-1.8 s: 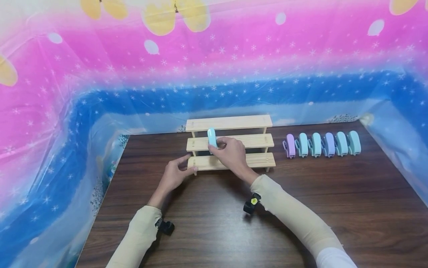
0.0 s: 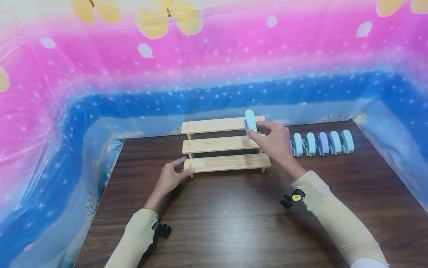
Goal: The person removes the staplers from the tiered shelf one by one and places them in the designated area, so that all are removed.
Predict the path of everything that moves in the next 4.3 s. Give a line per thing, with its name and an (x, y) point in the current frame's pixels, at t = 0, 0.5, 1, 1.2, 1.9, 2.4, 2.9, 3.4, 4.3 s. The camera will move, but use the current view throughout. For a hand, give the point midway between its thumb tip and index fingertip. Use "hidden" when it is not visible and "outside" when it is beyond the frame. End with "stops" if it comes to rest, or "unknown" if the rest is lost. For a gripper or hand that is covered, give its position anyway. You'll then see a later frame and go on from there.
light blue stapler: (250, 121) (271, 120) (292, 122) (301, 122) (338, 119) (361, 119) (367, 128) (363, 136) hidden
right hand: (245, 128) (266, 125) (286, 127) (295, 127) (330, 124) (350, 125) (356, 133) (353, 140) unknown

